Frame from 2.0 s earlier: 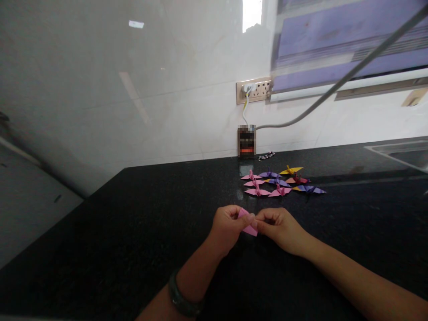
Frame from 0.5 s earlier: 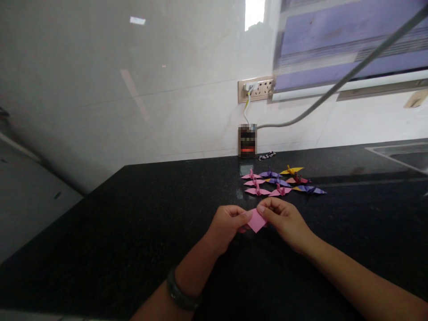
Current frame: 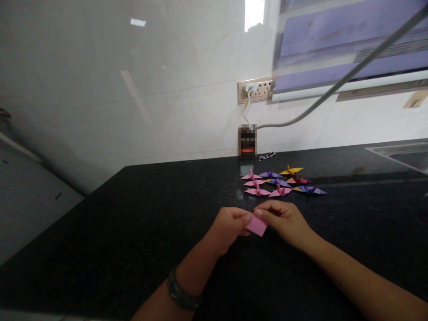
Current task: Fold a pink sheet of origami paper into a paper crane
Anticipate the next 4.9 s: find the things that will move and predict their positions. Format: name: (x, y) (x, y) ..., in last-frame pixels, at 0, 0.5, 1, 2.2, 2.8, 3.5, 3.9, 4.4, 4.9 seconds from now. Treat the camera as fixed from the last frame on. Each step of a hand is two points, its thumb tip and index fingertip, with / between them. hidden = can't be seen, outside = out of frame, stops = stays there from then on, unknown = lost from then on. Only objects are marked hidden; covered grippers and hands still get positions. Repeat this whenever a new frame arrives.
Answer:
pink origami paper: (257, 225) (249, 211) (252, 208) (252, 222) (252, 218) (260, 223) (261, 220) (258, 225) (254, 209)
left hand: (254, 214)/(258, 219) (246, 206)/(247, 211) (251, 208)/(250, 211) (252, 210)/(253, 210) (252, 212)/(253, 219) (258, 221)/(258, 232) (257, 216)/(260, 228) (256, 217)/(259, 226) (251, 210)/(253, 215)
right hand: (259, 211)/(255, 211) (262, 217)/(251, 215) (258, 213)/(255, 215) (251, 221)/(251, 231) (252, 217)/(253, 229) (261, 206)/(262, 217) (262, 205)/(264, 215) (261, 208)/(262, 217) (258, 210)/(261, 221)

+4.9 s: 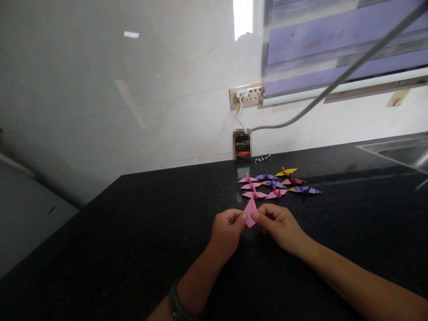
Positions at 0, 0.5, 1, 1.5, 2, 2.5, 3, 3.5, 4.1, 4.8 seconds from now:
pink origami paper: (250, 213) (249, 222) (245, 213) (249, 221) (250, 224) (254, 227) stops
left hand: (247, 214)/(249, 220) (247, 216)/(246, 212) (247, 214)/(248, 215) (247, 216)/(246, 215) (250, 219)/(245, 216) (252, 220)/(249, 216) stops
right hand: (254, 215)/(258, 225) (254, 214)/(250, 201) (251, 220)/(253, 219) (252, 217)/(252, 216) (253, 219)/(250, 213) (255, 218)/(253, 216) stops

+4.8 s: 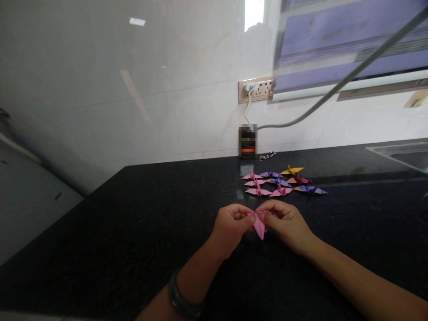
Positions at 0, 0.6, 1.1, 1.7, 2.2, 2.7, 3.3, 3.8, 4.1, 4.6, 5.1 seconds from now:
pink origami paper: (259, 224) (256, 220) (256, 219) (255, 220) (255, 222) (256, 217) (251, 220) (253, 216) (257, 216) (257, 221) (259, 222)
left hand: (259, 216)/(256, 216) (257, 217)/(255, 213) (252, 210)/(256, 216) (253, 214)/(256, 219) (254, 215)/(257, 221) (251, 209)/(253, 213) (250, 208)/(253, 207) (245, 203)/(255, 210) (257, 213)/(256, 213) (258, 217)/(254, 211) (257, 215)/(257, 213)

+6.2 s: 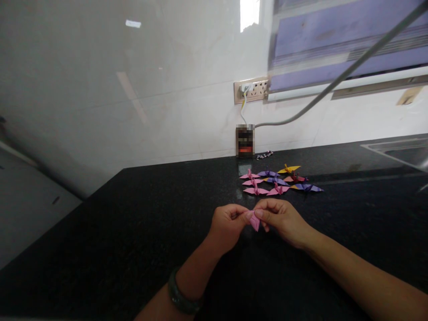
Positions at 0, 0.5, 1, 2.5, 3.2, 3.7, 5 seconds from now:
pink origami paper: (254, 220) (255, 221) (253, 222) (247, 219) (246, 213) stops
left hand: (252, 213)/(254, 217) (252, 215)/(256, 221) (250, 212)/(252, 218) (241, 203)/(244, 207) (249, 209)/(250, 208) (251, 216)/(250, 207) (244, 205)/(252, 209)
right hand: (256, 213)/(255, 217) (255, 213)/(257, 219) (253, 215)/(255, 222) (250, 225)/(247, 225) (250, 213)/(247, 219) (255, 210)/(254, 216) (258, 207)/(254, 208)

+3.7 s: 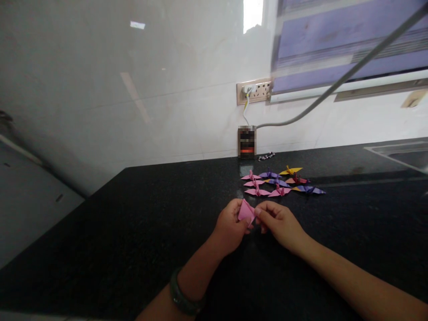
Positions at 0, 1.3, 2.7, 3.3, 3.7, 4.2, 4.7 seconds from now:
left hand: (253, 218)/(252, 209) (246, 206)/(253, 210) (247, 207)/(253, 211) (247, 207)/(252, 211) (248, 210)/(253, 212) stops
right hand: (256, 211)/(256, 218) (259, 208)/(256, 209) (261, 208)/(257, 214) (261, 207)/(257, 213) (261, 209)/(255, 205) stops

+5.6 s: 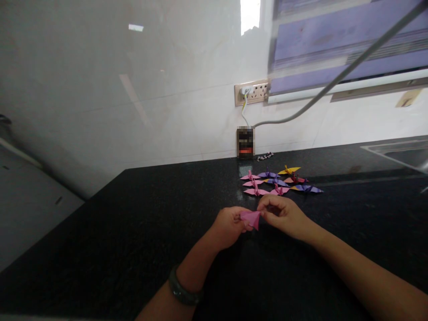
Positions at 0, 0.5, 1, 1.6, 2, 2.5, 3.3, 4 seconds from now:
pink origami paper: (251, 219) (252, 219) (253, 212) (252, 208) (252, 211) (249, 207) (254, 216) (259, 216)
left hand: (252, 224)/(256, 217) (249, 225)/(256, 215) (253, 218)/(254, 208) (251, 212)/(255, 212) (253, 213)/(256, 212) (250, 210)/(253, 208) (255, 212)/(260, 210) (249, 208)/(257, 213)
right hand: (263, 214)/(260, 215) (263, 212)/(259, 211) (258, 213)/(253, 214) (256, 215)/(250, 221) (255, 214)/(251, 221) (254, 227)/(244, 210) (257, 211)/(260, 199) (255, 210)/(256, 213)

